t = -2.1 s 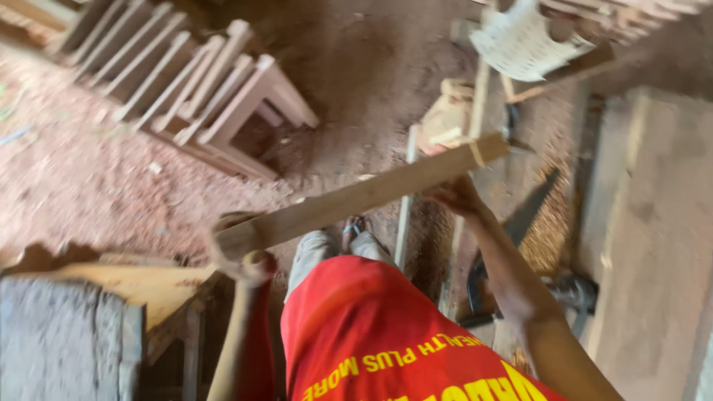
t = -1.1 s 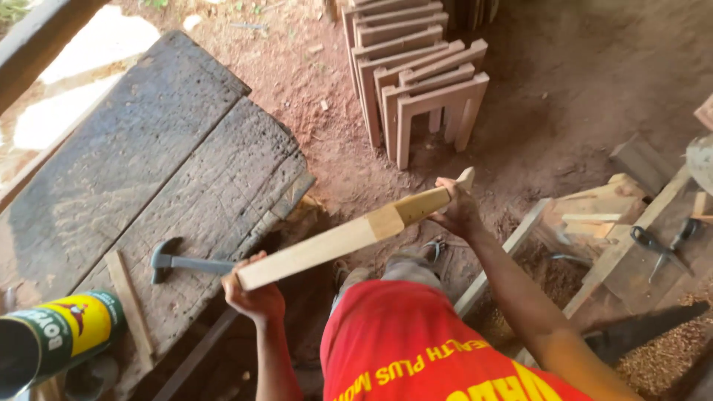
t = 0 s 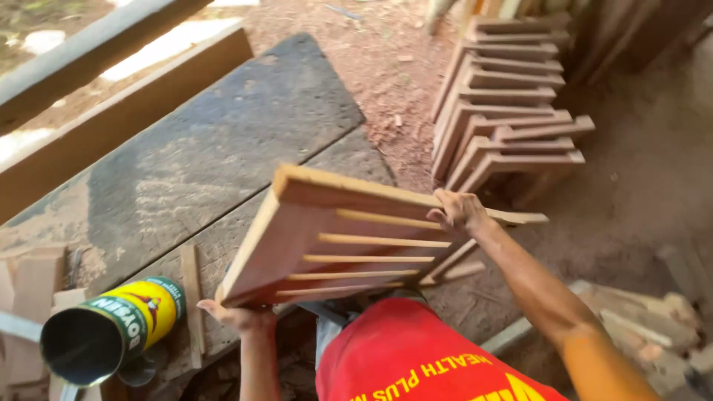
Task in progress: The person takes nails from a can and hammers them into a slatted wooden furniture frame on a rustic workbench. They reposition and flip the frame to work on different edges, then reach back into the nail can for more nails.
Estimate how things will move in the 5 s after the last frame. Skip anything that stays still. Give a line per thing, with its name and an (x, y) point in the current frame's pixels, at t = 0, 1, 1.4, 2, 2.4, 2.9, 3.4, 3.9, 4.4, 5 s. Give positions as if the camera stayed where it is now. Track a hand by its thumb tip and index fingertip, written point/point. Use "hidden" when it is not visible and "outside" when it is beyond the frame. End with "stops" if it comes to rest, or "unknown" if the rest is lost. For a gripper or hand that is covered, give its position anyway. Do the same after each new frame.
slatted wooden chair frame: (368, 245) (323, 185) (327, 185) (339, 191) (340, 198) (297, 201) stops
claw hammer: (292, 286) (317, 281) (327, 269) (358, 267) (352, 190) (331, 187) (302, 199) (303, 209) (289, 204) (302, 232)
left hand: (200, 307)/(231, 268) (189, 242)/(205, 244) (195, 246)/(224, 243) (233, 269)/(262, 264) (270, 298)/(278, 295) (262, 338)/(260, 332) (139, 396)/(133, 393) outside outside outside
right hand: (430, 214)/(442, 208) (335, 308)/(330, 284) (371, 294)/(364, 279) (388, 303)/(394, 296) (376, 231)/(389, 217) (355, 233)/(372, 210) (312, 241)/(330, 230) (304, 238)/(328, 220) (293, 241)/(309, 233) (302, 270)/(321, 248)

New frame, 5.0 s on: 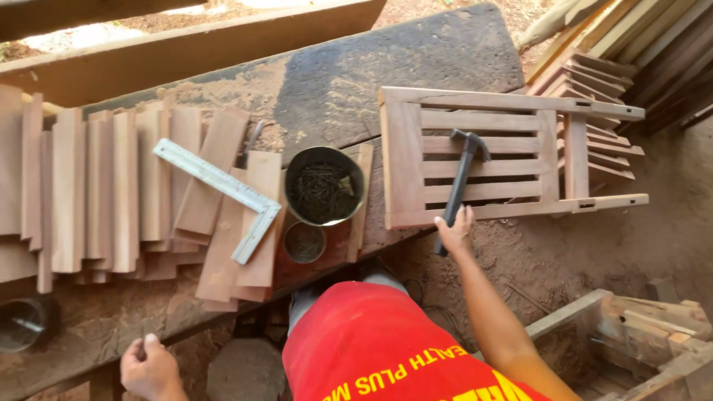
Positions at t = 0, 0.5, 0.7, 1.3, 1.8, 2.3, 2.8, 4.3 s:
claw hammer: (460, 184) (475, 197) (473, 197) (480, 163) (483, 171) (490, 182) (486, 179) (492, 167)
small dark tin with a metal punch: (22, 323) (22, 323) (33, 305) (82, 323) (240, 290) (386, 243) (392, 221) (383, 227)
left hand: (148, 336)/(143, 338) (103, 304)/(80, 307) (102, 297)/(85, 304) (120, 326)/(131, 323) (264, 316)/(260, 314) (377, 266)/(371, 264) (379, 244)/(365, 233) (375, 242)/(369, 237)
right hand: (439, 219)/(459, 206) (443, 207)/(462, 194) (442, 214)/(465, 198) (435, 227)/(457, 207) (437, 236)/(456, 213) (440, 249)/(455, 222) (441, 251)/(453, 220) (470, 230)/(479, 203)

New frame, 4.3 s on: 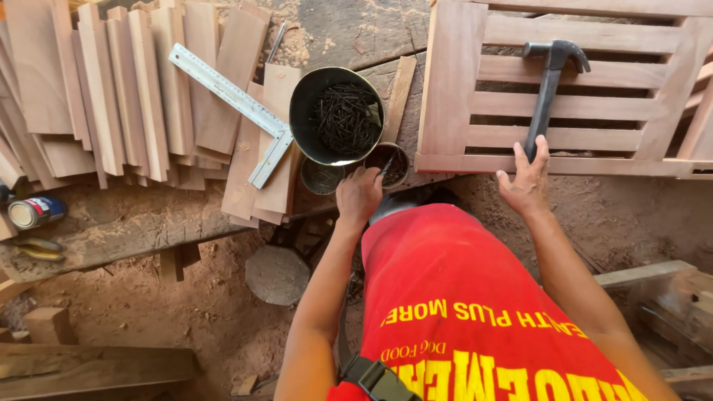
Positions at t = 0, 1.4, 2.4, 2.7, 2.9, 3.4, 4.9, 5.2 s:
claw hammer: (545, 98) (560, 111) (554, 122) (555, 122) (555, 123) (555, 124) (566, 100) (587, 59)
left hand: (382, 177)/(377, 172) (477, 104)/(473, 93) (516, 23)/(515, 18) (519, 24)/(516, 18) (519, 24)/(516, 19) (517, 27)/(515, 20) stops
right hand: (499, 174)/(516, 143) (563, 175)/(581, 135) (559, 177)/(578, 153) (559, 176)/(575, 154) (559, 176)/(576, 154) (557, 176)/(574, 154) (553, 147)/(561, 145) (569, 104)/(581, 95)

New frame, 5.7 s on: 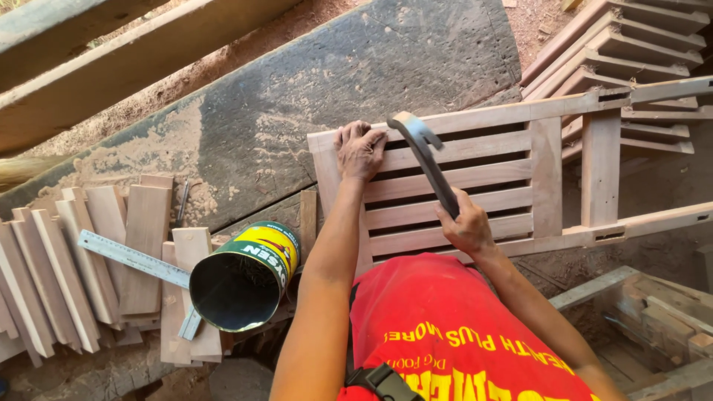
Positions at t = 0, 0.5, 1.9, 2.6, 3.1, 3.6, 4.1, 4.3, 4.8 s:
claw hammer: (432, 169) (438, 181) (431, 168) (430, 167) (423, 173) (433, 171) (397, 166) (402, 162) (447, 181)
left hand: (384, 138)/(381, 130) (378, 143)/(361, 122) (375, 140)/(359, 128) (375, 150)/(355, 121) (374, 148)/(354, 121) (376, 158)/(334, 126) (382, 167)/(334, 131) stops
right hand: (434, 204)/(443, 190) (443, 214)/(453, 199) (435, 203)/(446, 194) (431, 197)/(443, 192) (434, 200)/(446, 197) (440, 198)/(452, 196) (415, 194)/(427, 189) (420, 193)/(432, 190) (457, 210)/(469, 210)

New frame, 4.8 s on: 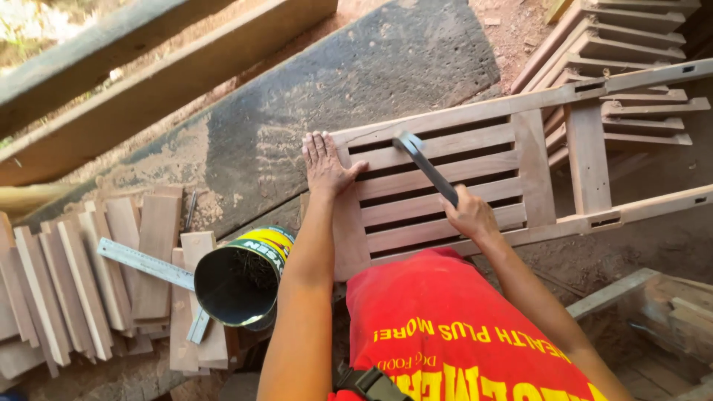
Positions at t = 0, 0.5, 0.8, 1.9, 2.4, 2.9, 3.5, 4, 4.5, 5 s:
claw hammer: (431, 174) (458, 192) (465, 189) (460, 195) (461, 194) (461, 195) (465, 182) stops
left hand: (365, 163)/(324, 132) (368, 212)/(358, 199) (248, 235)/(245, 229) (240, 250)/(238, 251) (247, 248)/(242, 247) (241, 248)/(236, 247) (228, 328)/(227, 326) (235, 306)/(233, 306) (278, 293)/(278, 292) (268, 279)/(268, 280)
right hand: (443, 201)/(456, 201) (454, 223)/(465, 223) (457, 219)/(467, 224) (455, 224)/(463, 224) (456, 224)/(463, 225) (456, 224)/(464, 226) (460, 209)/(467, 210) stops

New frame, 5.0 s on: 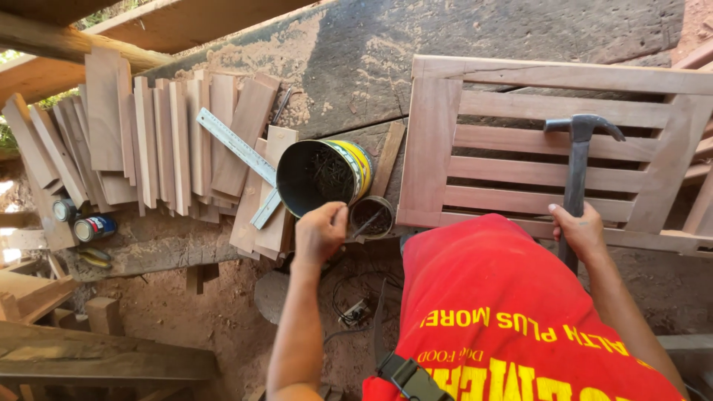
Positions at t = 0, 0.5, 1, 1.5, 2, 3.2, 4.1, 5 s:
claw hammer: (576, 178) (560, 187) (558, 193) (555, 197) (552, 202) (557, 185) (544, 140) (549, 194)
left hand: (340, 208)/(340, 209) (334, 184)/(328, 182) (295, 192)/(292, 193) (453, 111)/(457, 108) (488, 82)/(489, 80) (489, 92)/(486, 89) (484, 96)/(486, 92) (481, 87)/(480, 85)
right hand: (556, 207)/(561, 213) (541, 215)/(548, 226) (535, 220)/(543, 230) (534, 224)/(539, 236) (535, 222)/(536, 233) (543, 214)/(544, 207) (522, 166)/(543, 157) (537, 221)/(548, 219)

